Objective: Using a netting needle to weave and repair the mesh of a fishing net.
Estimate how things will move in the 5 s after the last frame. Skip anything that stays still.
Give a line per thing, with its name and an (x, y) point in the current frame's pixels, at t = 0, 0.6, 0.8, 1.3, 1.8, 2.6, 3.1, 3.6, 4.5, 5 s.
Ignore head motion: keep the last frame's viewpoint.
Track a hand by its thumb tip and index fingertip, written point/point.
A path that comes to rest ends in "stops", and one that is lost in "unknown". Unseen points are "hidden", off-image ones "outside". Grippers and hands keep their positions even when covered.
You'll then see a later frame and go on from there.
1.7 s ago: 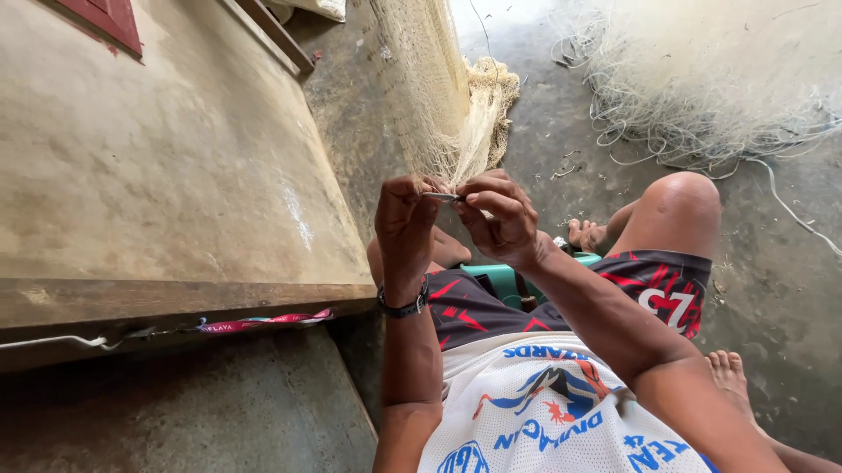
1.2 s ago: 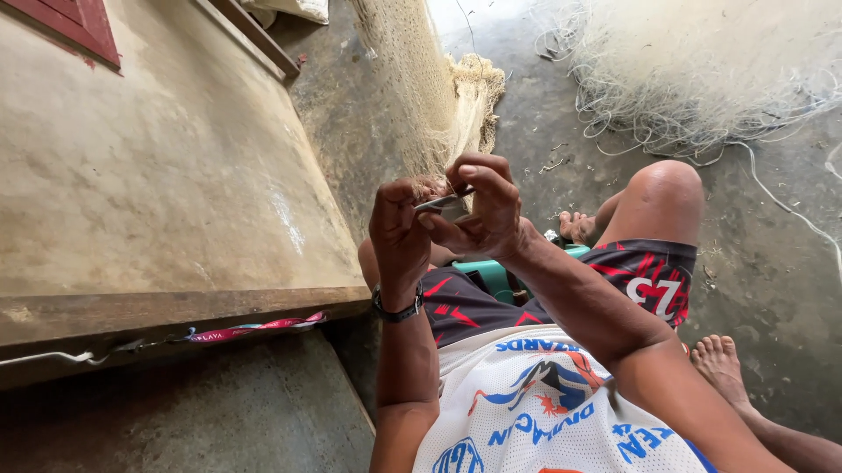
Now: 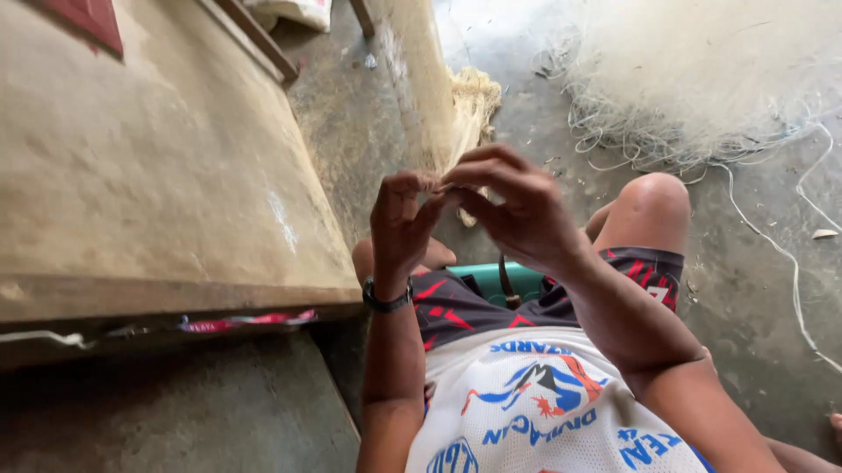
slim gray netting needle: (445, 189) (516, 231) hidden hidden hidden hidden outside outside (400, 376) (407, 383)
beige mesh fishing net: (434, 89) (408, 119) (403, 122) (409, 109) (405, 112) (413, 112) (411, 117) (414, 119) (435, 115) (435, 113)
left hand: (439, 196)/(423, 190) (379, 192)/(361, 185) (370, 194)/(374, 192) (371, 195)/(360, 184) (362, 181)/(353, 182) (371, 195)/(364, 197) (366, 197)/(355, 194) (371, 205)/(368, 206) (403, 209)/(399, 209) (401, 207)/(398, 208)
right hand: (451, 190)/(445, 183) (531, 233)/(520, 213) (494, 321)/(461, 310) (423, 457)/(390, 445) outside/(365, 459) outside/(305, 424) outside/(280, 462) outside/(337, 456) outside/(252, 452) outside/(277, 449)

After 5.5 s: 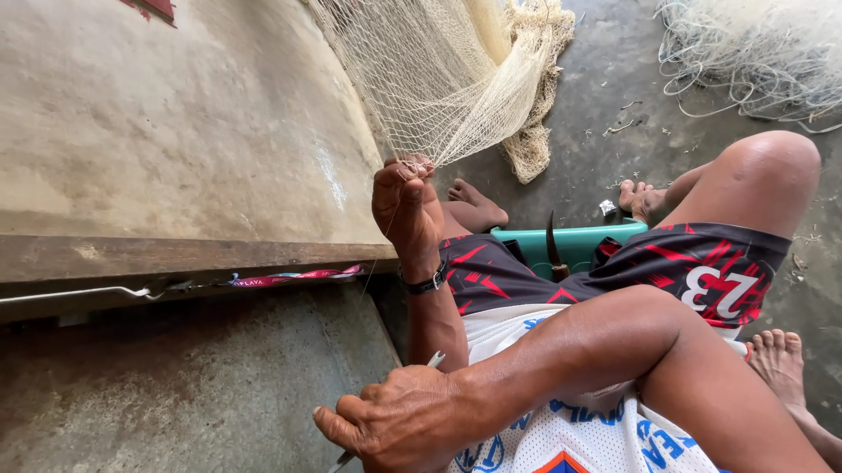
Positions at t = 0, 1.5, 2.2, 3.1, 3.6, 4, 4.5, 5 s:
slim gray netting needle: (433, 363) (444, 53) (494, 138) (534, 131) (561, 235) (779, 137) hidden hidden
beige mesh fishing net: (458, 76) (454, 88) (484, 39) (495, 59) (496, 59) (531, 56) (511, 56) (495, 75)
left hand: (415, 182)/(410, 179) (435, 171)/(440, 180) (461, 158)/(457, 157) (497, 133)/(491, 126) (484, 135)/(481, 134) (506, 145)/(505, 144) (480, 166)/(479, 167) (466, 180)/(465, 182)
right hand: (356, 450)/(316, 408) (473, 57)/(446, 28) (510, 143)/(502, 134) (550, 123)/(541, 118) (575, 233)/(549, 205) (786, 152)/(786, 135) (649, 246)/(627, 221) (559, 329)/(539, 310)

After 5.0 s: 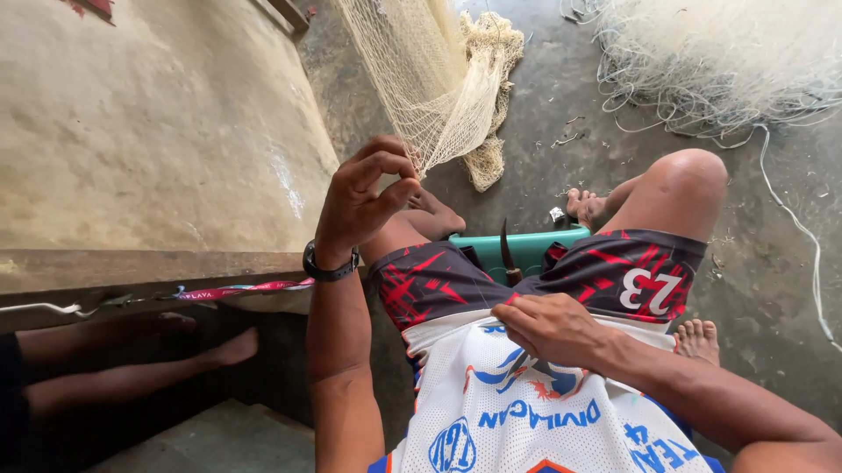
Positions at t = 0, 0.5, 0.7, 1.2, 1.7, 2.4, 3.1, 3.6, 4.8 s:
slim gray netting needle: hidden hidden hidden hidden hidden (384, 366) (436, 163) (406, 172) hidden
beige mesh fishing net: (438, 81) (443, 85) (448, 90) (429, 90) (421, 102) (411, 97) (413, 92) (392, 85) (449, 101)
left hand: (414, 180)/(413, 182) (393, 147)/(401, 157) (408, 168)/(411, 170) (396, 176)/(389, 171) (403, 205)/(407, 199) (401, 176)/(417, 172) (416, 162)/(422, 158) (425, 179)/(423, 174) (425, 171)/(428, 168)
right hand: (508, 325)/(488, 307) (462, 332)/(446, 318) (458, 339)/(445, 327) (457, 339)/(447, 329) (456, 346)/(447, 336) (407, 358)/(384, 341) (457, 168)/(446, 163) (433, 181)/(414, 158) (456, 325)/(439, 318)

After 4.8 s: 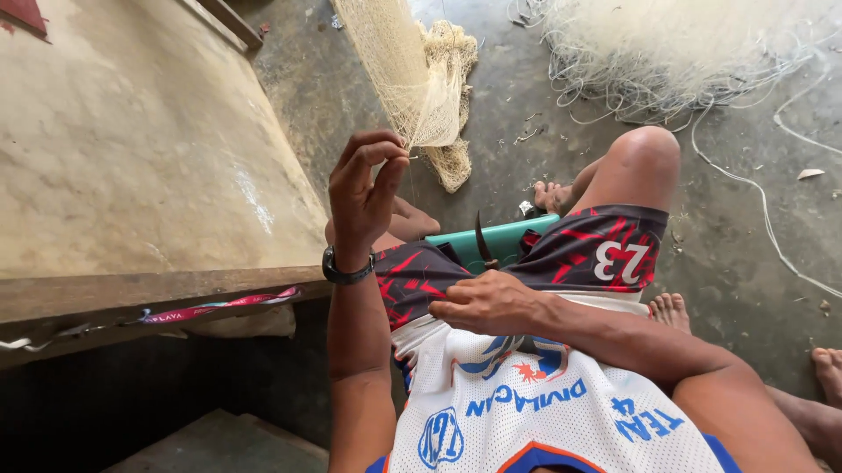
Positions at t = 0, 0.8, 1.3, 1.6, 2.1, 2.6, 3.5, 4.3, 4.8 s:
slim gray netting needle: hidden hidden (384, 296) (431, 147) (409, 146) (407, 149) (389, 226) (507, 223) (412, 205)
beige mesh fishing net: (418, 81) (429, 58) (401, 80) (393, 81) (369, 87) (360, 90) (371, 75) (388, 84) (387, 80)
left hand: (401, 155)/(403, 152) (399, 130)/(414, 135) (373, 154)/(390, 147) (369, 158)/(384, 146) (368, 159)/(388, 149) (372, 164)/(393, 151) (376, 140)/(399, 127) (374, 147)/(371, 136) (376, 146)/(381, 145)
right hand: (445, 313)/(427, 308) (428, 342)/(423, 338) (436, 292)/(392, 279) (448, 153)/(444, 141) (440, 130)/(421, 137) (436, 133)/(419, 142) (383, 285)/(381, 283) (480, 248)/(462, 243) (379, 239)/(368, 239)

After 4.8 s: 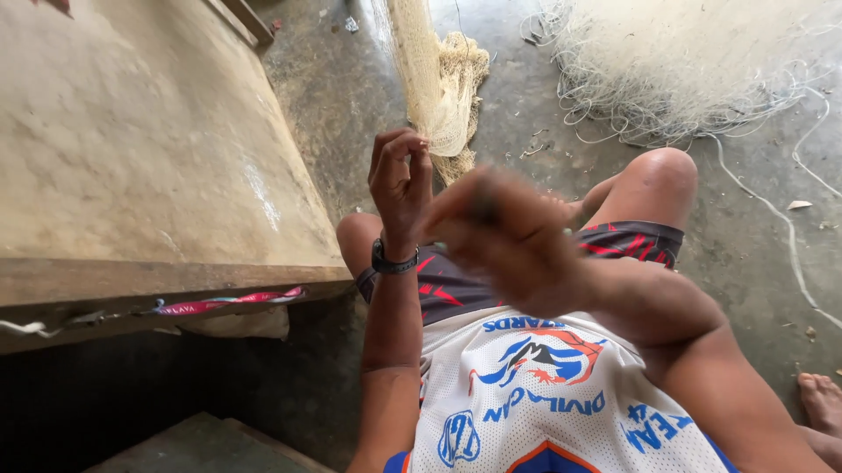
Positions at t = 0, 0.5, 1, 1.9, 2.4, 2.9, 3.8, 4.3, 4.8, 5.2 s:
slim gray netting needle: (483, 204) (388, 287) (443, 163) (485, 152) (463, 206) (474, 153) (502, 200) (507, 195) (511, 190) (489, 144)
beige mesh fishing net: (437, 81) (429, 81) (431, 83) (427, 74) (447, 75) (458, 69) (462, 70) (463, 54) (482, 46) (483, 43)
left hand: (418, 146)/(424, 145) (402, 161)/(404, 158) (411, 173)/(413, 171) (448, 152)/(443, 147) (432, 146)/(430, 142) (432, 149)/(430, 150) (439, 153)/(436, 159) (414, 133)/(415, 136) (420, 121)/(425, 128) (420, 123)/(423, 126)
right hand: (446, 236)/(434, 236) (421, 290)/(381, 263) (459, 167)/(447, 157) (489, 151)/(484, 141) (490, 189)/(469, 192) (494, 146)/(474, 146) (512, 209)/(482, 189) (502, 189)/(487, 191) (518, 179)/(502, 180) (507, 141)/(492, 136)

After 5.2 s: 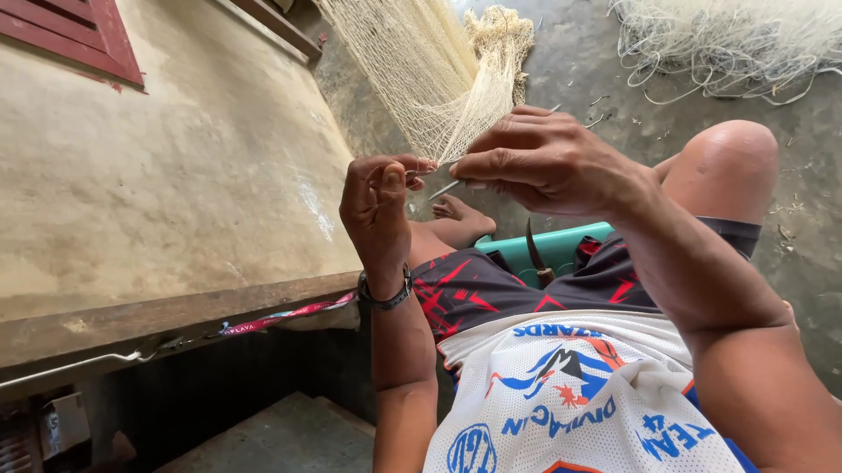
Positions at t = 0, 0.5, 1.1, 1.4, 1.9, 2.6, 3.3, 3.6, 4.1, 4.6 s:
slim gray netting needle: (451, 185) (429, 178) (440, 165) (432, 169) (426, 173) (417, 177) (426, 176) (436, 157) (420, 188) (682, 353)
beige mesh fishing net: (445, 76) (445, 76) (447, 69) (445, 67) (436, 72) (435, 73) (436, 71) (437, 73) (447, 72) (463, 78)
left hand: (392, 167)/(400, 166) (396, 157)/(409, 163) (393, 155)/(410, 164) (382, 163)/(396, 168) (377, 176)/(386, 182) (377, 176)/(386, 183) (386, 175)/(395, 181) (388, 173)/(401, 179) (415, 177)/(424, 187) (426, 176)/(438, 175)
right hand: (470, 180)/(453, 177) (469, 191)/(433, 165) (474, 177)/(444, 153) (474, 184)/(441, 161) (460, 183)/(432, 167) (453, 183)/(423, 170) (451, 179)/(436, 171) (454, 163)/(446, 162) (447, 195)/(429, 174) (621, 332)/(622, 321)

